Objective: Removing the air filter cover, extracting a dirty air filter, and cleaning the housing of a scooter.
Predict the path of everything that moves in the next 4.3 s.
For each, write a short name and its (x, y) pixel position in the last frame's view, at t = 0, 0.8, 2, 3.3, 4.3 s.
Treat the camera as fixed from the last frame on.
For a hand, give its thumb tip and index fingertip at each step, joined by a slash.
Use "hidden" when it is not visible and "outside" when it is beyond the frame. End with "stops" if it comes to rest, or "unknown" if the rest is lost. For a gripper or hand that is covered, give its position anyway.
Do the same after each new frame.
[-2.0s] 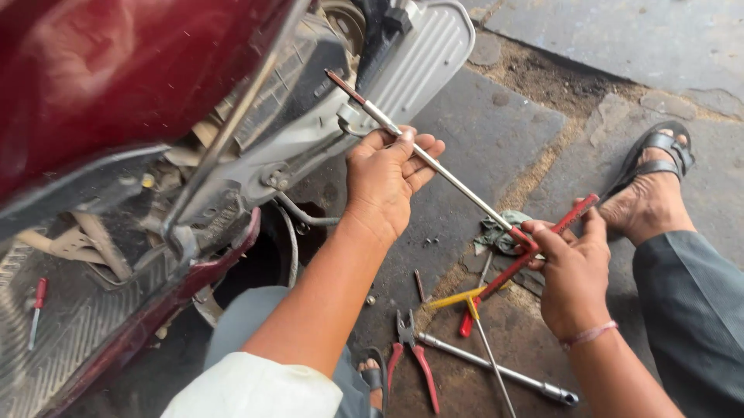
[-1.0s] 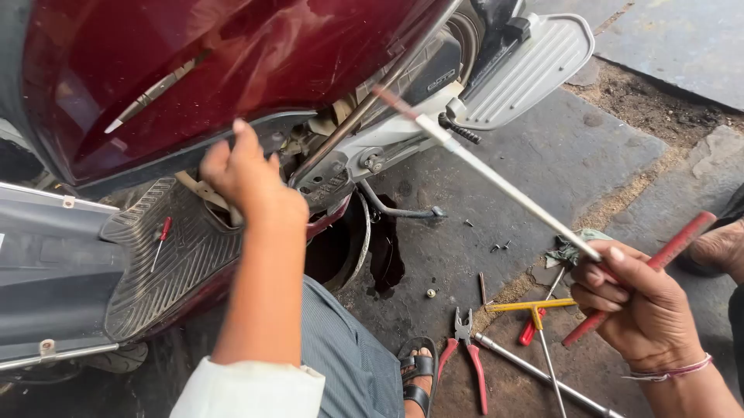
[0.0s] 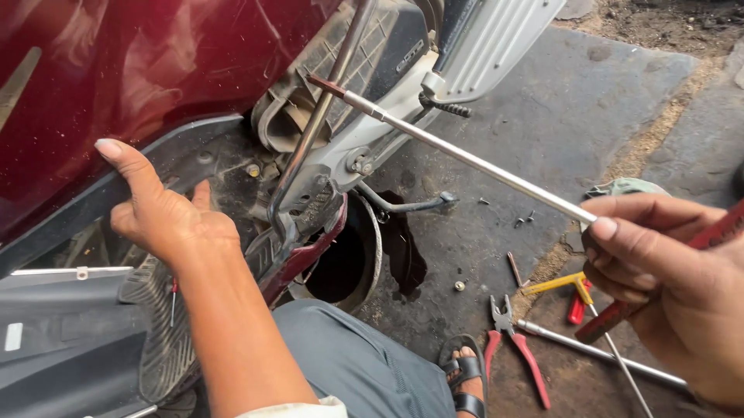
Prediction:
red T-handle wrench with screwdriver bit: (494, 172) (440, 190) (439, 180) (388, 165) (401, 161)
maroon scooter side body panel: (110, 70) (103, 67) (111, 69) (141, 94) (164, 103)
left hand: (111, 142)/(143, 182) (109, 138)/(150, 179) (116, 143)/(145, 184) (112, 144)/(153, 170) (125, 158)/(127, 170)
right hand: (603, 231)/(582, 219) (471, 219)/(468, 211) (480, 198)/(471, 195) (433, 228)/(474, 206) (524, 238)/(522, 225)

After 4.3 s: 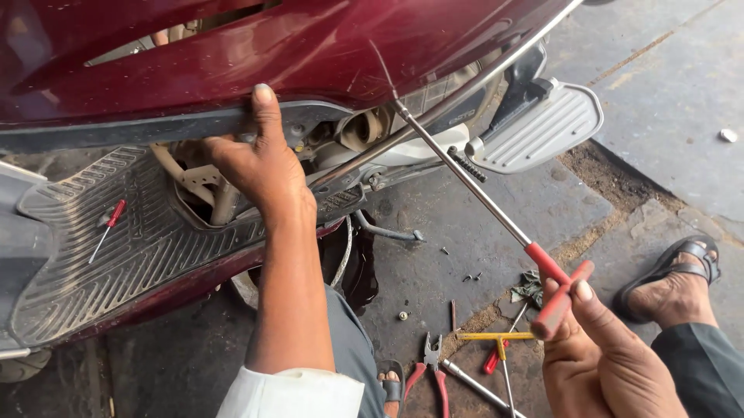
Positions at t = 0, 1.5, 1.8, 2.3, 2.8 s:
red T-handle wrench with screwdriver bit: (482, 197) (445, 208) (444, 200) (445, 207) (440, 206)
maroon scooter side body panel: (279, 46) (253, 41) stops
left hand: (262, 89)/(222, 94) (429, 147)/(447, 181) (421, 141)/(441, 178) (423, 143)/(441, 174) (421, 142)/(434, 171)
right hand: (586, 291)/(568, 279) (507, 314)/(535, 275) (521, 311)/(554, 282) (523, 312)/(547, 288) (508, 312)/(517, 284)

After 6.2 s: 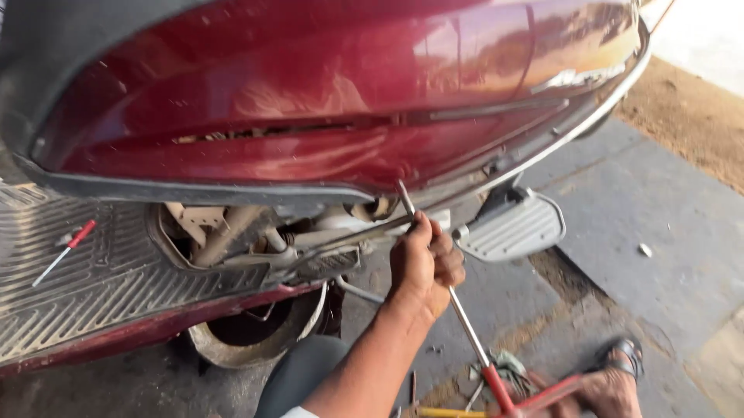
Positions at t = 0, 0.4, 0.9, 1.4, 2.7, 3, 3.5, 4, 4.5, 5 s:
red T-handle wrench with screwdriver bit: (455, 302) (456, 304) (454, 289) (468, 294) (479, 319) (491, 337) (527, 408) (626, 387) (554, 374) (560, 386)
maroon scooter side body panel: (337, 99) (337, 99) (337, 99) (321, 145) (337, 163) (344, 154) (331, 135) (318, 117) (306, 100) (306, 100)
left hand: (418, 209)/(436, 231) (409, 207)/(431, 228) (342, 199)/(270, 215) (325, 187)/(265, 191) (321, 173)/(249, 166) (329, 167)/(258, 164) (260, 162)/(225, 169) (316, 176)/(283, 186) (353, 213)/(316, 211) (378, 192)/(377, 187)
right hand: (508, 411)/(513, 387) (509, 343)/(492, 323) (459, 308)/(452, 323) (459, 306)/(477, 318) (468, 315)/(474, 338) (492, 356)/(490, 367) outside (626, 394)/(609, 390) (553, 406)/(542, 407) outside

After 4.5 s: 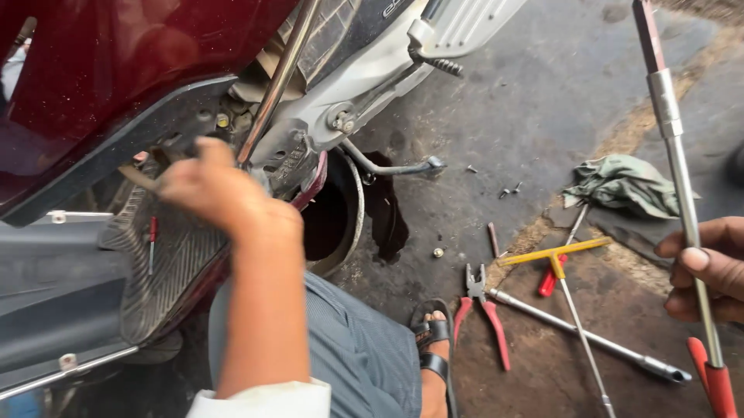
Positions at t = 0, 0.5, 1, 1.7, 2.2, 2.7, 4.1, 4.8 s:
red T-handle wrench with screwdriver bit: (686, 203) (709, 217) (725, 241) (619, 228) (463, 258) (450, 214) (392, 161) (392, 167)
left hand: (221, 138)/(204, 154) (320, 89)/(325, 82) (300, 81)/(309, 71) (382, 72)/(399, 75) (346, 111)/(356, 107) (335, 119)/(336, 106) (326, 107)/(326, 98) (331, 132)/(350, 136)
right hand: (685, 249)/(675, 254) (700, 281)/(689, 287) (717, 295)/(704, 301) (623, 243)/(615, 245) (522, 296)/(494, 281) (551, 309)/(536, 287) (473, 230)/(470, 218) (448, 240)/(459, 216)

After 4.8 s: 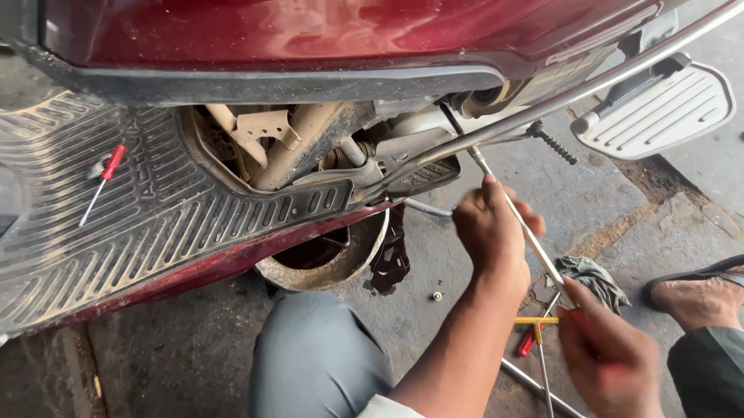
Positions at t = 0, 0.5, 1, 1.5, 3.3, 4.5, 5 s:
red T-handle wrench with screwdriver bit: (531, 238) (504, 242) (508, 242) (506, 242) (495, 257) (503, 257) (500, 251)
left hand: (490, 179)/(509, 193) (501, 216)/(527, 241) (494, 209)/(526, 235) (492, 211)/(527, 238) (463, 194)/(500, 214) (487, 195)/(507, 218) (464, 178)/(458, 175)
right hand: (564, 325)/(555, 299) (612, 345)/(574, 331) (511, 385)/(507, 354) (613, 359)/(575, 345) outside/(518, 399) outside (519, 296)/(497, 307)

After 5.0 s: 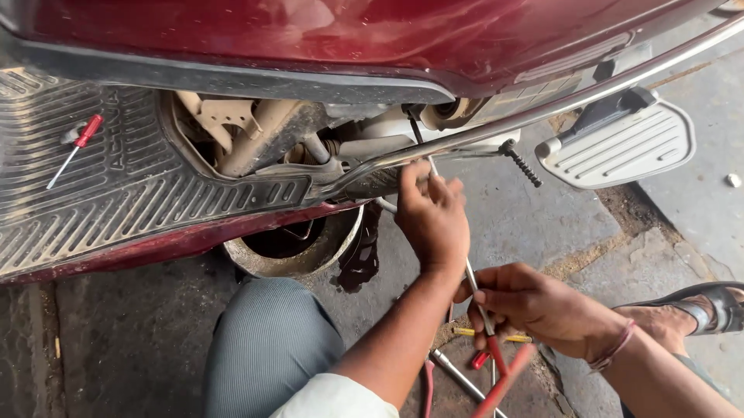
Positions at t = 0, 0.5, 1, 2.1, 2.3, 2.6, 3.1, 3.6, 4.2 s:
red T-handle wrench with screwdriver bit: (462, 250) (471, 247) (472, 253) (604, 354) (631, 339) (617, 325) (597, 322) (554, 335) (524, 349)
left hand: (437, 177)/(432, 174) (436, 162)/(410, 116) (437, 151)/(407, 110) (451, 250)/(452, 243) (466, 208)/(462, 198) (458, 110)/(455, 96) (466, 127)/(460, 96) (458, 109)/(459, 110) (453, 114)/(420, 103)
right hand: (471, 293)/(452, 303) (480, 272)/(472, 288) (479, 272)/(471, 286) (606, 381)/(596, 393) (631, 377)/(614, 379) (618, 374)/(598, 374) (602, 372)/(583, 374) (560, 386)/(561, 407) (524, 371)/(520, 381)

